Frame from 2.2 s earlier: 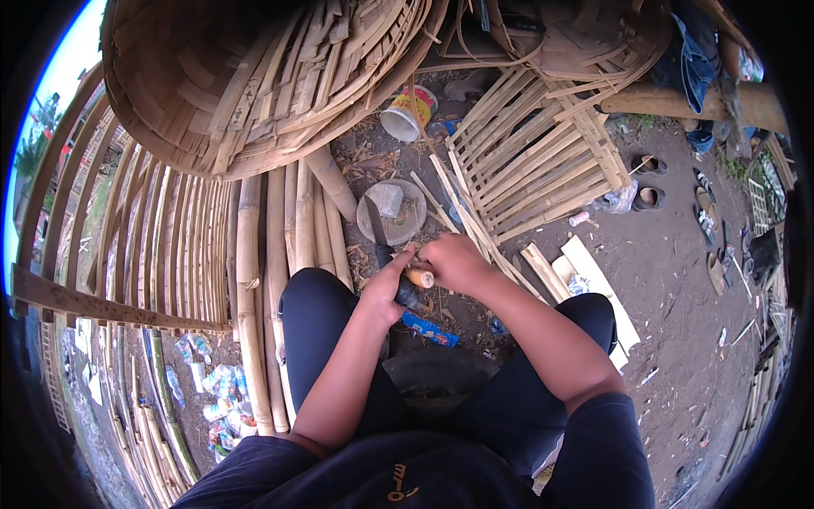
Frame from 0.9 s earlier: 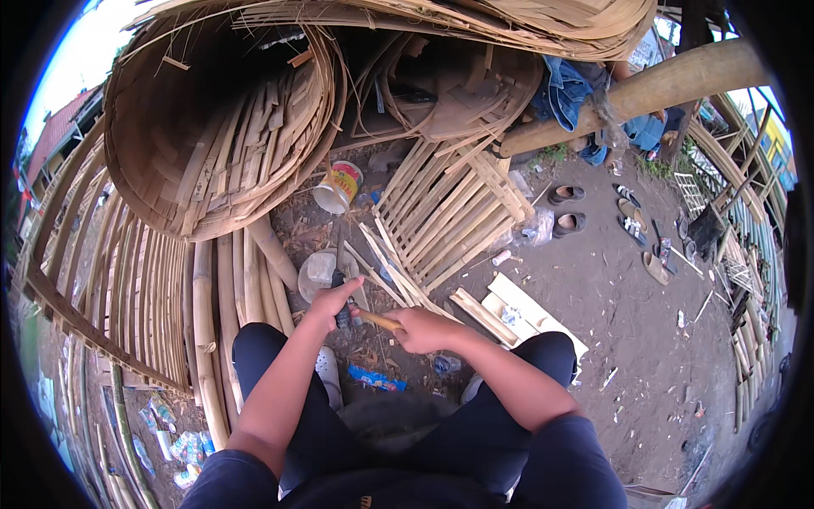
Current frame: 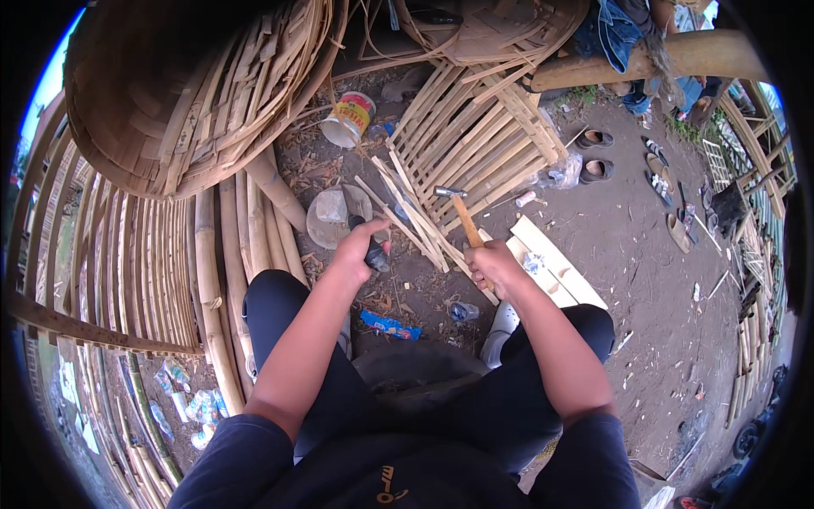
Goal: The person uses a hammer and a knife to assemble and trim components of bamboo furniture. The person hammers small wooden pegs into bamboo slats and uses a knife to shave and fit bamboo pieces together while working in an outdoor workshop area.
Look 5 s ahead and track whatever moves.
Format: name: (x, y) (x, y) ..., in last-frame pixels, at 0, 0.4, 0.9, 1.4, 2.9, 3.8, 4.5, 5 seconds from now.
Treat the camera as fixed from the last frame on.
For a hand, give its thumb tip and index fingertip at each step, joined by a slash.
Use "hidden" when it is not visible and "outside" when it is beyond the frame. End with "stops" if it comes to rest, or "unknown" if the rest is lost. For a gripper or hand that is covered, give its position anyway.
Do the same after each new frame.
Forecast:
long knife with black handle: (359, 227) (351, 224) (346, 224) (345, 218) (344, 239) (325, 241) (351, 239) (353, 238)
hammer with wooden handle: (468, 227) (404, 191) (381, 194) (379, 200) (409, 181) (417, 183) stops
left hand: (388, 220)/(383, 223) (379, 223)/(372, 227) (370, 219)/(367, 225) (371, 222)/(370, 227) (333, 283)/(330, 305) (290, 294)/(294, 309) (338, 288)/(335, 309) (342, 288)/(339, 312)
right hand: (466, 261)/(469, 257) (393, 239)/(408, 238) (376, 235)/(379, 239) (376, 235)/(377, 239) (387, 195)/(399, 208) stops

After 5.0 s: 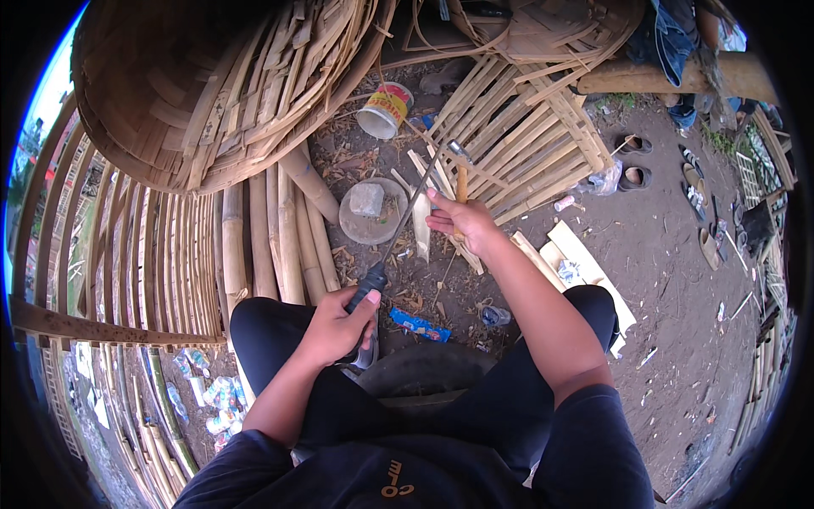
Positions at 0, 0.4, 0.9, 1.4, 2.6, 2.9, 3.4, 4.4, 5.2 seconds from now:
long knife with black handle: (392, 243) (394, 243) (392, 246) (403, 241) (401, 239) (403, 238) (412, 240) (414, 245) (405, 242)
hammer with wooden handle: (462, 185) (463, 184) (463, 185) (472, 201) (462, 220) (469, 218) (472, 208) (484, 176) (492, 182)
short pale bamboo slat: (422, 227) (422, 226) (421, 227) (433, 226) (429, 233) (430, 231) (438, 236) (436, 236) (432, 230)
left hand: (377, 295)/(372, 319) (379, 297)/(377, 318) (380, 293)/(374, 314) (385, 285)/(386, 306) (389, 279)/(389, 304) (392, 279)/(389, 303) (395, 274)/(389, 302) (400, 274)/(393, 304) (391, 272)/(386, 303)
right hand: (431, 192)/(441, 205) (430, 191)/(440, 205) (431, 189)/(439, 203) (460, 209)/(458, 227) (482, 252)/(496, 255) (487, 249)/(500, 250) (492, 241)/(509, 246) (499, 228)/(519, 237) (506, 232)/(523, 244)

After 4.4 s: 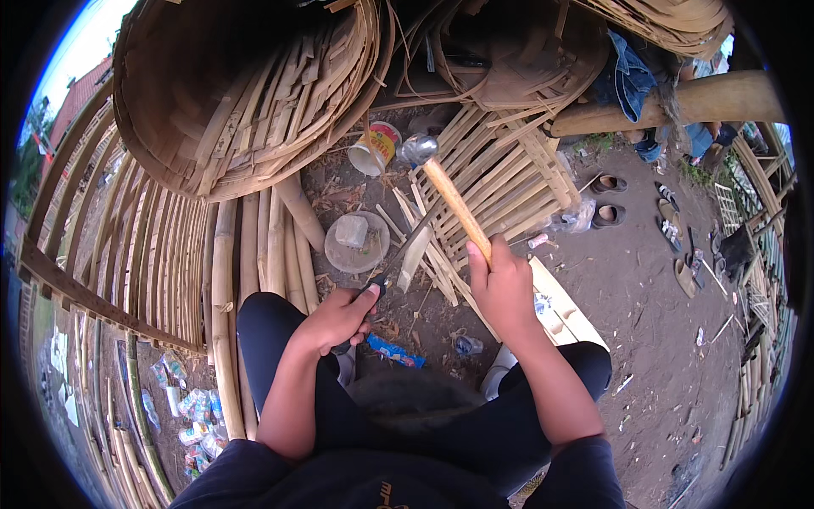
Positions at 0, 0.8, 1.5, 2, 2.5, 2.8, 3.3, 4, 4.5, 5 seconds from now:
long knife with black handle: (393, 263) (386, 262) (377, 256) (369, 257) (366, 259) (370, 266) (368, 266) (358, 261) (364, 269) (369, 269)
hammer with wooden handle: (457, 206) (464, 212) (447, 236) (442, 220) (446, 208) (416, 229) (447, 219) (415, 238) (439, 228) (420, 245)
short pale bamboo slat: (413, 257) (409, 252) (407, 248) (398, 244) (395, 246) (398, 251) (396, 247) (389, 246) (392, 249) (396, 250)
left hand: (379, 288)/(371, 316) (371, 286)/(365, 315) (360, 282)/(356, 312) (355, 284)/(350, 313) (351, 287)/(349, 317) (357, 292)/(352, 321) (354, 290)/(351, 319) (344, 285)/(344, 318) (352, 288)/(352, 321) (353, 288)/(358, 321)
right hand: (468, 250)/(486, 260) (474, 254)/(490, 267) (461, 263)/(479, 273) (458, 258)/(475, 267) (448, 253)/(465, 263) (439, 263)/(457, 273) (448, 261)/(463, 269) (438, 270)/(457, 275) (438, 268)/(455, 275) (433, 279)/(452, 284)

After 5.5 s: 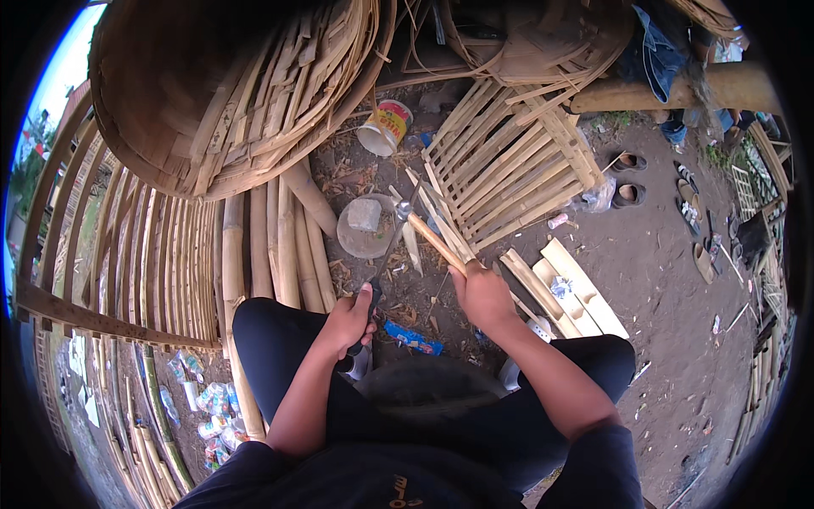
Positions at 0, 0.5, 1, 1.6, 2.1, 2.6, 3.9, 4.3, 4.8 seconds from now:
hammer with wooden handle: (435, 242) (428, 247) (437, 238) (451, 219) (431, 221) (435, 217) (395, 227) (423, 215) (428, 195)
short pale bamboo slat: (411, 242) (406, 245) (409, 241) (400, 233) (402, 238) (403, 236) (402, 231) (398, 231) (391, 233)
left hand: (368, 284)/(371, 314) (367, 287)/(370, 319) (374, 282)/(379, 310) (372, 277)/(379, 305) (378, 280)/(388, 308) (366, 280)/(382, 306) (356, 278)/(370, 301) (350, 279)/(365, 303) (348, 284)/(364, 308)
right hand: (453, 269)/(472, 274) (447, 276)/(464, 284) (455, 265)/(473, 273) (467, 256)/(482, 261) (452, 256)/(471, 259) (450, 251)/(467, 257) (425, 260)/(444, 262) (445, 241)/(462, 247) (441, 222)/(455, 232)

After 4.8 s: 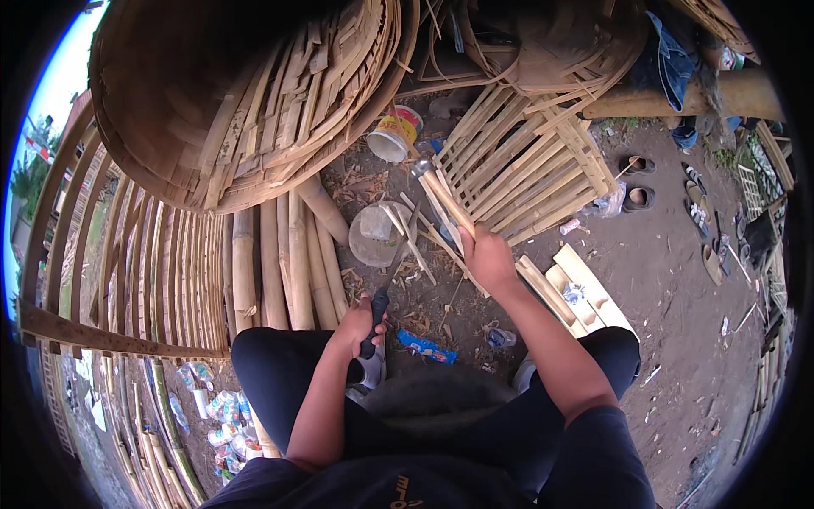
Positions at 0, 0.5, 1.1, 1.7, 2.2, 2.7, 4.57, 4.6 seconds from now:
long knife with black handle: (388, 277) (391, 279) (396, 276) (400, 274) (403, 275) (400, 278) (409, 287) (407, 287)
hammer with wooden handle: (449, 204) (451, 194) (466, 204) (463, 235) (446, 248) (442, 264) (446, 276) (443, 271)
left hand: (367, 293)/(383, 318) (370, 293)/(386, 316) (376, 291)/(393, 313) (381, 290)/(398, 310) (383, 292)/(399, 312) (385, 298)/(398, 313) (393, 307)/(402, 318) (391, 307)/(400, 318)
right hand: (463, 232)/(476, 241) (461, 230)/(478, 239) (475, 245)/(487, 248) (463, 267)/(479, 269) (456, 277)/(472, 278) (458, 282)/(473, 287) (457, 300)/(470, 301) (455, 297)/(467, 298)

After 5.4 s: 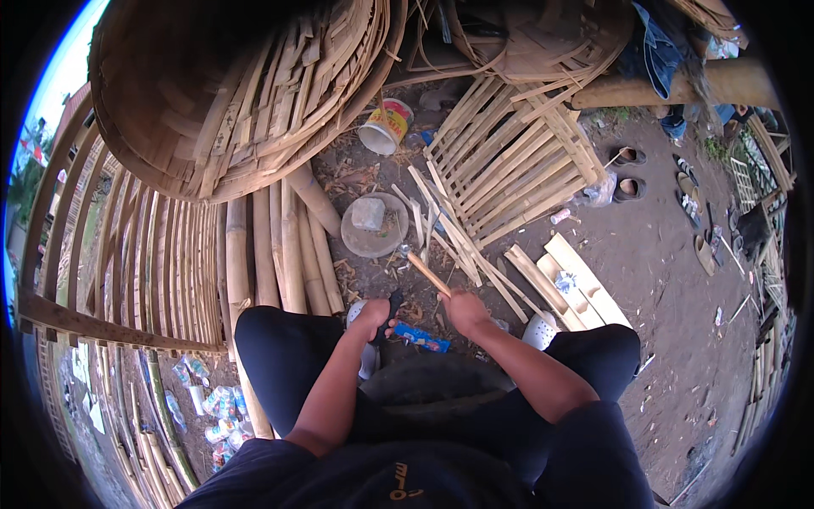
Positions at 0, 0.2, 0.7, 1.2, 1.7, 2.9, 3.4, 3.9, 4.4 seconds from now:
hammer with wooden handle: (430, 275) (416, 249) (445, 254) (440, 264) (429, 275) (441, 255) (430, 268) stops
short pale bamboo slat: (418, 225) (405, 224) (405, 229) (408, 224) (404, 224) (404, 230) (402, 220) stops
right hand: (438, 290)/(451, 291) (435, 276)/(451, 277) (447, 278)/(458, 276) (444, 284)/(458, 285) (444, 290)/(455, 290) (443, 278)/(457, 279) (439, 290)/(451, 290) (447, 288)/(460, 289) (445, 288)/(458, 290)

